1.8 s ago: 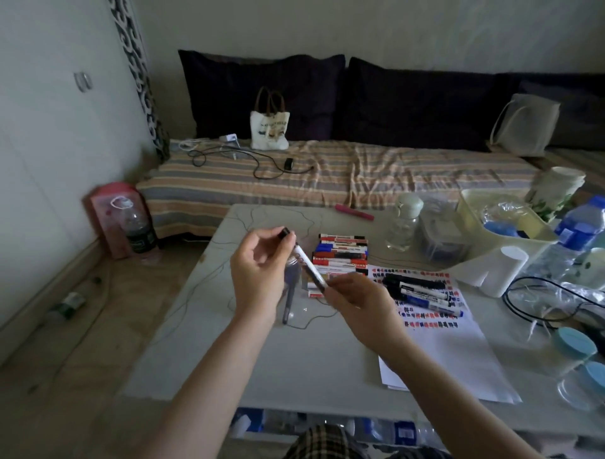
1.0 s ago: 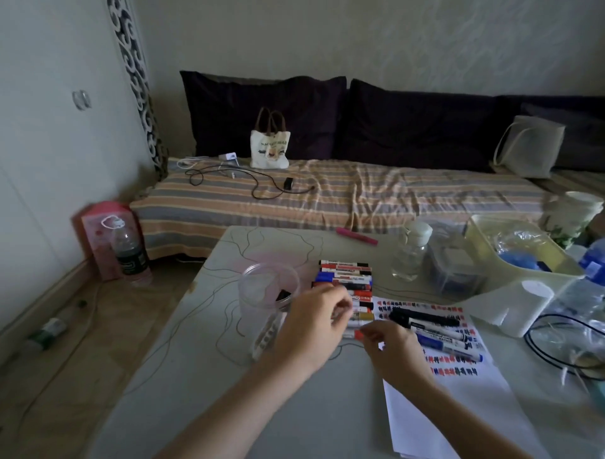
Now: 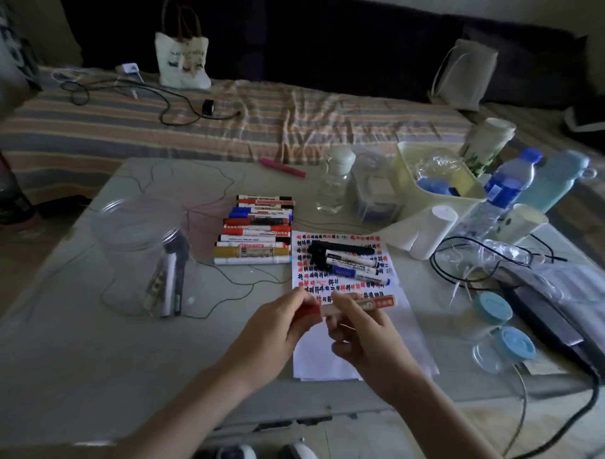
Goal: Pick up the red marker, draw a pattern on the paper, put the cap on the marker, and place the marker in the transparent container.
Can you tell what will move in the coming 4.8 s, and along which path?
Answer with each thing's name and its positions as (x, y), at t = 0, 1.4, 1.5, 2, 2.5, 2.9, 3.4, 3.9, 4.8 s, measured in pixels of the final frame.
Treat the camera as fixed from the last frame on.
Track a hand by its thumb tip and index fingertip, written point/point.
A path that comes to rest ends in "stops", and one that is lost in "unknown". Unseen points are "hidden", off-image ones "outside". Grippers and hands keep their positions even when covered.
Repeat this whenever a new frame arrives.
red and white marker: (348, 306) (360, 302) (359, 290) (355, 283) (357, 289) (357, 290) (355, 294) (359, 294) (366, 295)
red marker cap: (308, 309) (283, 310) (289, 310) (287, 311) (288, 311) (288, 311) (289, 311) (289, 311) (287, 296)
left hand: (324, 316)/(321, 309) (298, 311)/(295, 315) (303, 315)/(300, 308) (302, 313)/(297, 298) (301, 313)/(296, 299) (302, 313)/(295, 299) (301, 314)/(296, 299) (301, 314)/(295, 300) (287, 295)/(294, 297)
right hand: (328, 300)/(329, 309) (362, 312)/(351, 291) (363, 302)/(345, 284) (347, 281)/(337, 295) (337, 291)/(337, 303) (333, 296)/(336, 305) (330, 300)/(334, 310) (333, 299)/(336, 309) (333, 298)/(335, 301)

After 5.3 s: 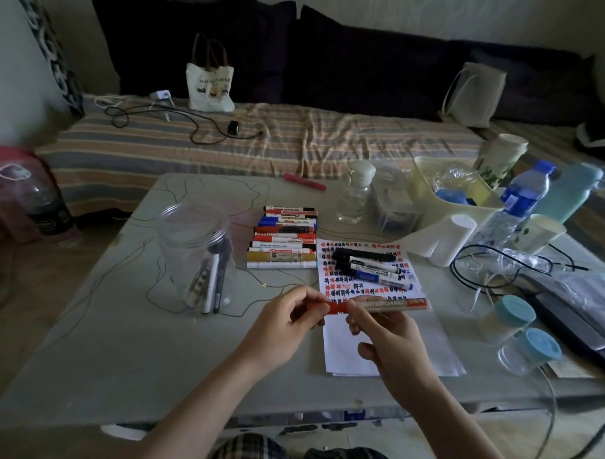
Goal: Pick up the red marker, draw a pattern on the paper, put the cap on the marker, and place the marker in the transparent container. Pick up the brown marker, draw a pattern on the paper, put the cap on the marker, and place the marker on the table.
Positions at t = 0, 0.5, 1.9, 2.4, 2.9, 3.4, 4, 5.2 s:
red and white marker: (373, 306) (374, 317) (204, 261) (203, 273) stops
red marker cap: (326, 308) (321, 315) hidden (207, 250) stops
golden brown marker: (282, 256) (282, 256) (282, 256) (279, 255) (306, 253) (368, 313) (387, 319) (393, 297)
golden brown marker cap: (257, 256) (257, 256) (257, 256) (257, 256) (281, 249) (330, 313) (347, 323) (322, 306)
left hand: (327, 305)/(330, 304) (328, 314)/(332, 315) (216, 215)/(209, 203) (288, 315)/(286, 309) (289, 304)/(284, 292) (340, 321)/(338, 313) (347, 321)/(354, 325) (327, 313)/(329, 297)
right hand: (349, 305)/(346, 310) (330, 312)/(336, 316) (310, 273)/(307, 278) (300, 258)/(301, 243) (330, 257)/(332, 256) (392, 300)/(379, 317) (371, 312)/(363, 320) (366, 295)/(370, 315)

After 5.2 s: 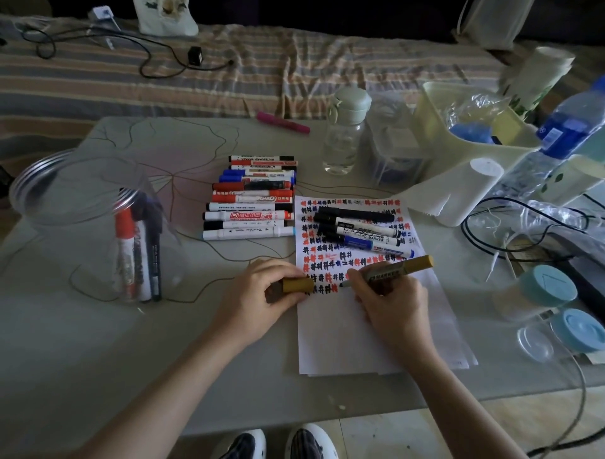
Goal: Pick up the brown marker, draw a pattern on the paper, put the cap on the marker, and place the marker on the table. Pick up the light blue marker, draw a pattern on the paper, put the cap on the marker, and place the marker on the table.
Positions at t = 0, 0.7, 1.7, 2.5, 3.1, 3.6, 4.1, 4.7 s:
golden brown marker: (389, 272) (390, 274) (388, 269) (322, 275) (305, 279) (362, 246) stops
golden brown marker cap: (298, 285) (298, 285) (288, 276) (280, 277) (265, 277) (335, 238) (331, 244) (330, 244)
white marker with light blue end: (249, 233) (249, 233) (249, 233) (249, 233) (249, 233) (249, 233) (259, 237) (364, 286)
left hand: (304, 294)/(306, 273) (305, 293)/(307, 274) (288, 282)/(294, 265) (281, 278)/(287, 267) (266, 281)/(271, 266) (251, 261)/(250, 245) (242, 247)/(242, 234) (313, 299)/(315, 290)
right hand: (354, 270)/(359, 295) (354, 271)/(359, 290) (363, 257)/(351, 270) (302, 264)/(301, 275) (343, 276)/(332, 281) (375, 255)/(376, 243) (361, 259)/(367, 243) (370, 274)/(365, 286)

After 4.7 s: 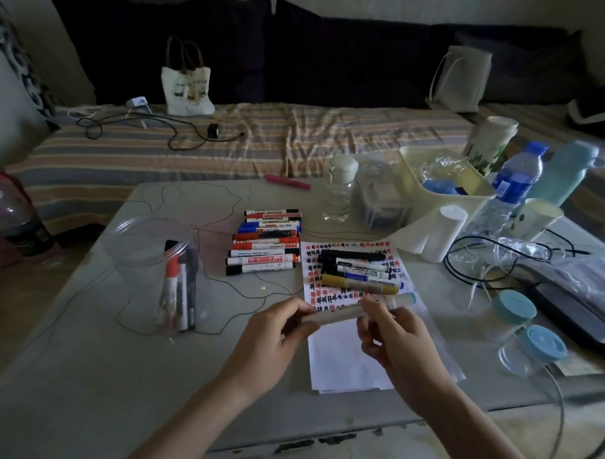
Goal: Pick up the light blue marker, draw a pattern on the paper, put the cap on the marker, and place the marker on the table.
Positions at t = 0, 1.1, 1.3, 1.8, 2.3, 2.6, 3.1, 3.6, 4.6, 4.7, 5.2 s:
white marker with light blue end: (359, 309) (352, 350) (344, 342) (372, 350) (374, 315) (403, 300) (394, 309) (389, 306) (392, 309) (392, 308) (370, 303)
white marker cap: hidden hidden hidden (293, 321) (297, 315) (296, 317) (297, 316) (296, 315) (295, 310) (295, 310) (288, 304)
left hand: (320, 321)/(321, 314) (321, 330)/(326, 324) (333, 336)/(336, 332) (299, 321)/(305, 321) (310, 320)/(309, 310) (305, 323)/(306, 310) (305, 322)/(308, 307) (305, 322)/(306, 307) (305, 315)/(304, 303) (306, 314)/(306, 302) (291, 308)/(295, 298)
right hand: (363, 300)/(360, 310) (361, 351)/(351, 353) (341, 341)/(338, 358) (368, 347)/(371, 375) (384, 304)/(360, 290) (371, 287)/(364, 299) (358, 301)/(362, 314) (354, 309)/(359, 317) (356, 311)/(359, 316) (356, 312)/(359, 317) (340, 302)/(336, 305)

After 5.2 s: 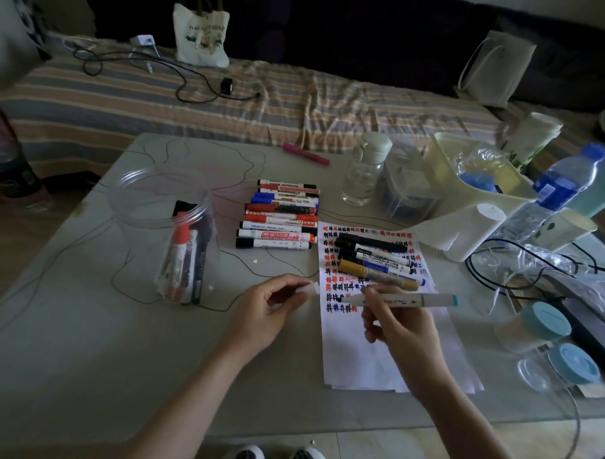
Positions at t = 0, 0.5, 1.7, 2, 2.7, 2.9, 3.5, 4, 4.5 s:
white marker with light blue end: (402, 300) (365, 298) (387, 297) (402, 317) (412, 327) (441, 312) (423, 309) (413, 307) (413, 307)
white marker cap: (307, 290) (313, 301) (356, 326) (358, 328) (357, 331) hidden hidden hidden hidden
left hand: (311, 294)/(315, 283) (316, 298)/(324, 292) (361, 328)/(364, 338) (366, 327)/(365, 335) (369, 333)/(366, 319) (334, 331)/(324, 294) (339, 324)/(325, 300) (339, 328)/(320, 293) (339, 328)/(321, 295)
right hand: (370, 295)/(362, 297) (342, 293)/(337, 306) (382, 301)/(383, 294) (371, 313)/(363, 331) (393, 320)/(376, 332) (416, 301)/(399, 299) (386, 300)/(386, 300) (379, 304)/(379, 305) (379, 304)/(379, 304)

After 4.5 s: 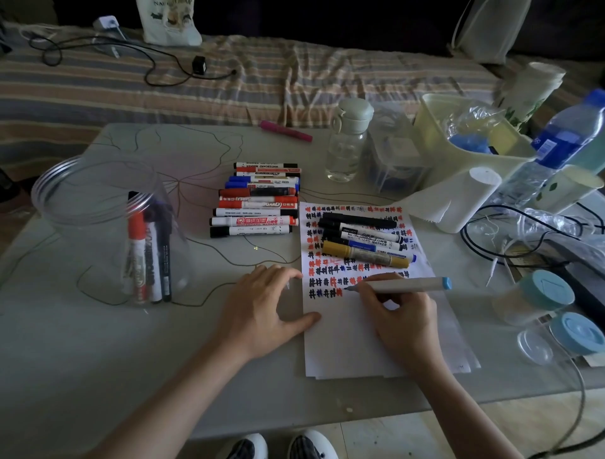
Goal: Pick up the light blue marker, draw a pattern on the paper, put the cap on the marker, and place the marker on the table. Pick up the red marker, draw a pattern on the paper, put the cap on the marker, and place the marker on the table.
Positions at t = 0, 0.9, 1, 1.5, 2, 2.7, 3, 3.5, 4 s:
white marker with light blue end: (400, 286) (410, 276) (395, 287) (371, 291) (340, 293) (326, 280) (364, 235) stops
white marker cap: hidden (294, 296) (292, 295) (292, 296) (291, 300) (297, 276) hidden hidden hidden
white marker with red label: (253, 221) (253, 221) (253, 221) (253, 221) (253, 221) (253, 221) (253, 221) (267, 222) (374, 299)
left hand: (321, 315)/(302, 280) (302, 299)/(301, 291) (302, 297)/(304, 291) (302, 297)/(305, 291) (301, 299)/(303, 293) (298, 283)/(299, 269) (247, 256)/(251, 234) (249, 232)/(251, 213) (351, 311)/(356, 297)
right hand: (364, 285)/(364, 285) (368, 276)/(369, 270) (355, 286)/(351, 284) (341, 286)/(333, 291) (313, 292)/(312, 297) (344, 282)/(341, 279) (372, 231)/(372, 225) (368, 258)/(364, 253) (363, 280)/(360, 309)

